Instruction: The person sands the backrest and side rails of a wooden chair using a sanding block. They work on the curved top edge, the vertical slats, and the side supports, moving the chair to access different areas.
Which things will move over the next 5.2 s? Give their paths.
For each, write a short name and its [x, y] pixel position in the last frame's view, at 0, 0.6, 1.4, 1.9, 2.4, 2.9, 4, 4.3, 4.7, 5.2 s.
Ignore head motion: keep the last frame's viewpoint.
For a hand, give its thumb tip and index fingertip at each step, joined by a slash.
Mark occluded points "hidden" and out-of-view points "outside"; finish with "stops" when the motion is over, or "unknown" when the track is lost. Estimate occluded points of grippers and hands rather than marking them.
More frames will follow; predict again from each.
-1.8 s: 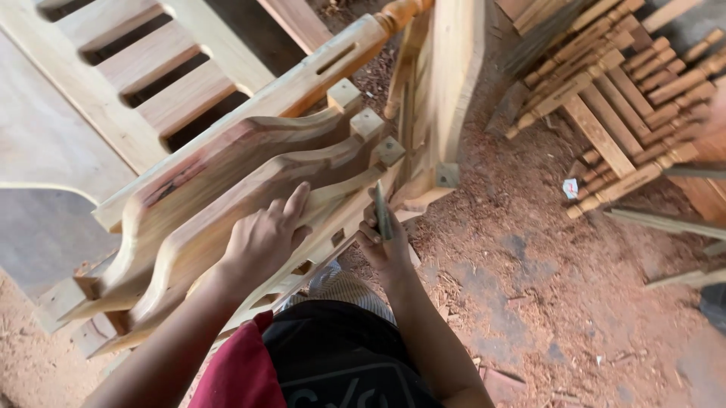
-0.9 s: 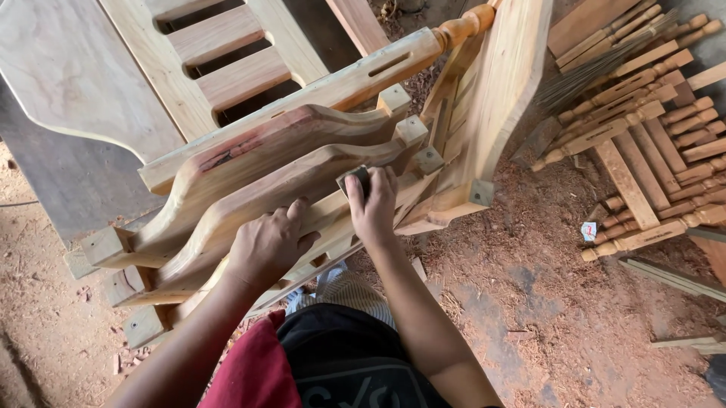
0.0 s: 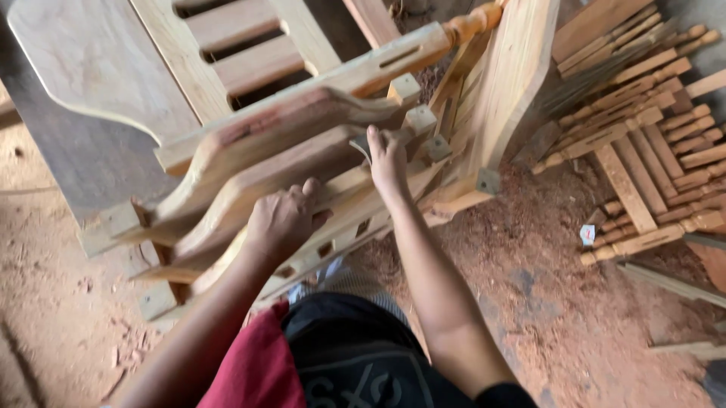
sanding block: [362, 148] [382, 159] [391, 151] [378, 155] [380, 157] [371, 148] [372, 156] [393, 158] [372, 151] [368, 144]
curved slatted wooden backrest: [312, 221] [311, 222] [312, 218] [306, 213] [305, 209] [303, 210] [302, 211] [301, 213] [302, 209] [300, 206]
left hand: [329, 215]/[309, 190] [329, 216]/[308, 191] [328, 213]/[313, 183] [322, 214]/[311, 179] [320, 211]/[310, 175] [324, 210]/[312, 176] [322, 211]/[309, 176] stops
right hand: [371, 136]/[369, 155] [401, 138]/[385, 144] [390, 144]/[404, 140] [389, 143]/[387, 149] [394, 124]/[387, 139] [381, 125]/[376, 147] [389, 131]/[383, 149] [402, 138]/[394, 149] [375, 136]/[371, 154] [375, 128]/[370, 145]

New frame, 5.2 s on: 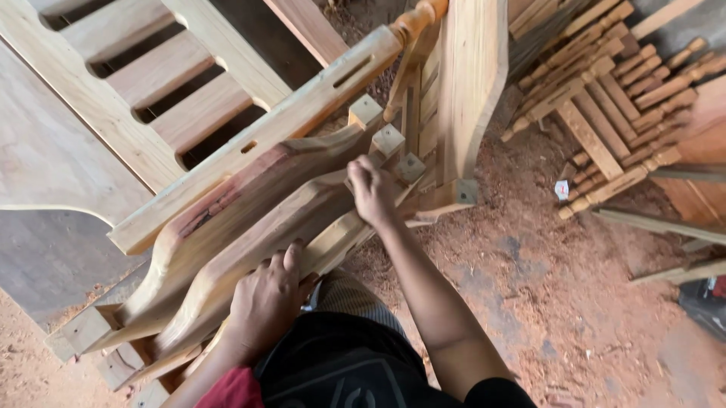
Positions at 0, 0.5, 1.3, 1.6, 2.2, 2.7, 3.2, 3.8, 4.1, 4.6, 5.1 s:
sanding block: [352, 185] [371, 184] [440, 212] [380, 192] [362, 199] [373, 188] [354, 216] [372, 200] [364, 203] [379, 204] [392, 216]
curved slatted wooden backrest: [295, 270] [297, 271] [307, 258] [309, 255] [298, 268] [298, 275] [299, 281] [301, 278] [300, 276] [301, 282] [304, 281]
left hand: [317, 279]/[296, 245] [319, 273]/[303, 232] [388, 276]/[389, 262] [331, 267]/[326, 221] [319, 275]/[303, 237] [321, 277]/[303, 241] stops
right hand: [356, 168]/[354, 184] [367, 165]/[362, 177] [449, 186]/[447, 185] [377, 175]/[379, 190] [362, 180]/[370, 197] [365, 179]/[372, 197] [353, 191]/[361, 207] [362, 179]/[370, 196] [354, 186]/[363, 202] [375, 183]/[377, 198] [386, 190]/[388, 198]

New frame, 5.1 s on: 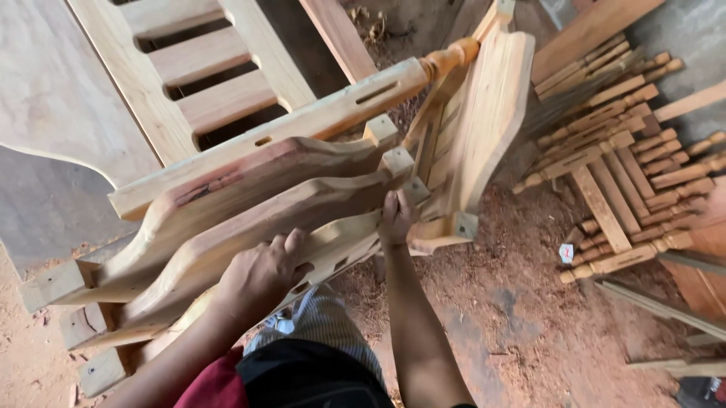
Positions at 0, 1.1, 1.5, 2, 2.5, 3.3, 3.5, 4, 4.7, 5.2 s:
sanding block: [388, 213] [422, 240] [443, 308] [341, 234] [314, 241] [328, 238] [320, 232] [298, 239] [353, 221] [234, 288]
curved slatted wooden backrest: [288, 263] [279, 260] [273, 260] [279, 282] [281, 279] [281, 275] [279, 277] [279, 275] [290, 288] [285, 285]
pale wide-topped wooden panel: [479, 131] [482, 129] [461, 157] stops
left hand: [308, 259]/[294, 223] [348, 235]/[358, 205] [364, 250]/[376, 212] [263, 305]/[227, 292] [210, 302]/[207, 306] [201, 311]/[207, 309] [201, 310]/[207, 306] [196, 309]/[204, 305] [323, 268]/[290, 248] [270, 298]/[190, 310]
right hand: [387, 186]/[387, 195] [458, 228]/[434, 234] [461, 293]/[446, 295] [334, 225]/[342, 214] [299, 248]/[308, 231] [309, 237]/[319, 230] [304, 228]/[318, 227] [278, 229]/[299, 222] [349, 225]/[351, 218] [256, 286]/[226, 287]

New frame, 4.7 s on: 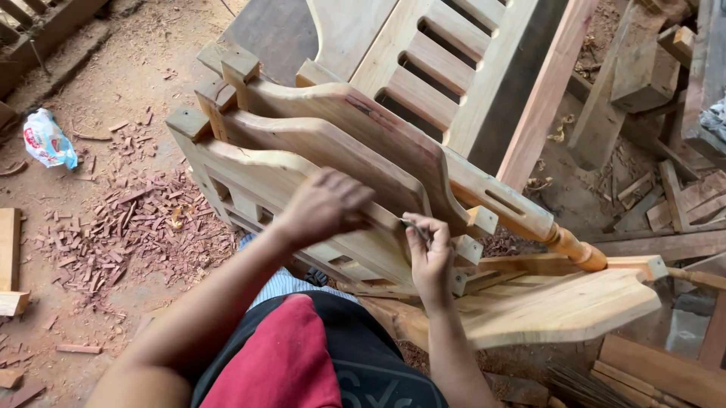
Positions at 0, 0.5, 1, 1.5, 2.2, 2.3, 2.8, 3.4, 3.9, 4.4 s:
sanding block: [417, 230] [318, 163] [310, 162] [353, 186] [328, 186] [327, 189] [290, 191] [305, 162] [297, 192] [306, 180]
curved slatted wooden backrest: [315, 215] [310, 206] [304, 199] [306, 201] [313, 212] [315, 214] [307, 222] [309, 219] stops
left hand: [364, 227]/[369, 192] [316, 197]/[287, 137] [313, 197]/[282, 138] [295, 187]/[275, 143] [208, 121]/[192, 115] [202, 119]/[192, 117] [195, 115]/[192, 127] [194, 120]/[194, 131] [196, 119]/[194, 129] [203, 119]/[198, 131]
right hand: [413, 229]/[418, 228] [327, 179]/[316, 156] [329, 178]/[307, 155] [353, 198]/[351, 190] [320, 200]/[314, 170] [321, 206]/[312, 174] [313, 208]/[279, 186] [301, 171]/[272, 148] [302, 216]/[289, 191] [300, 189]/[302, 165]

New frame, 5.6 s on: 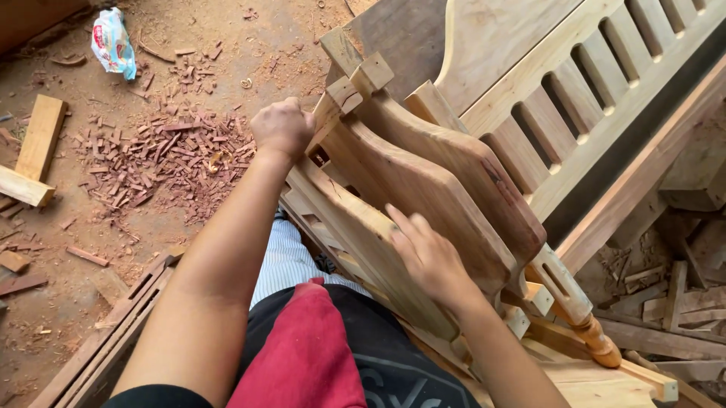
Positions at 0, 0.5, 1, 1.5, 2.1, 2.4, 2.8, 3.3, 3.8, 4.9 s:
sanding block: [402, 236] [389, 216] [364, 208] [353, 197] [402, 234] [362, 215] [351, 203] [384, 221] [386, 234] [371, 219]
right hand: [395, 236]/[391, 208] [382, 209]/[385, 198] [366, 195]/[374, 202] [353, 189]/[363, 195] [385, 214]/[393, 223] [359, 208]/[368, 212] [347, 196]/[357, 199] [372, 209]/[383, 218] [369, 213]/[381, 219] [364, 206]/[376, 214]

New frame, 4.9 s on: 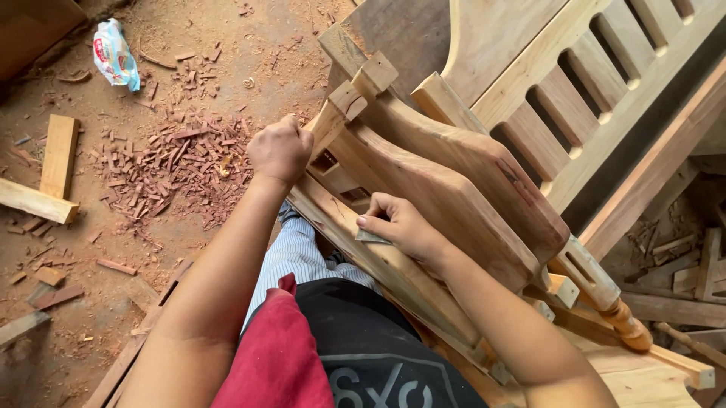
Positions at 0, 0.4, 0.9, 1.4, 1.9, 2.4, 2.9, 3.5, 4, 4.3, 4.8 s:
sanding block: [372, 235] [362, 221] [414, 267] [403, 244] [400, 262] [375, 238] [349, 215] [369, 203] [323, 195] [331, 197] [325, 196]
right hand: [364, 221]/[377, 228] [353, 206]/[366, 210] [410, 267]/[404, 257] [396, 268]/[375, 251] [402, 272]/[384, 248] [378, 247]/[363, 226] [347, 224]/[335, 206] [353, 181]/[351, 182] [316, 179]/[324, 173] stops

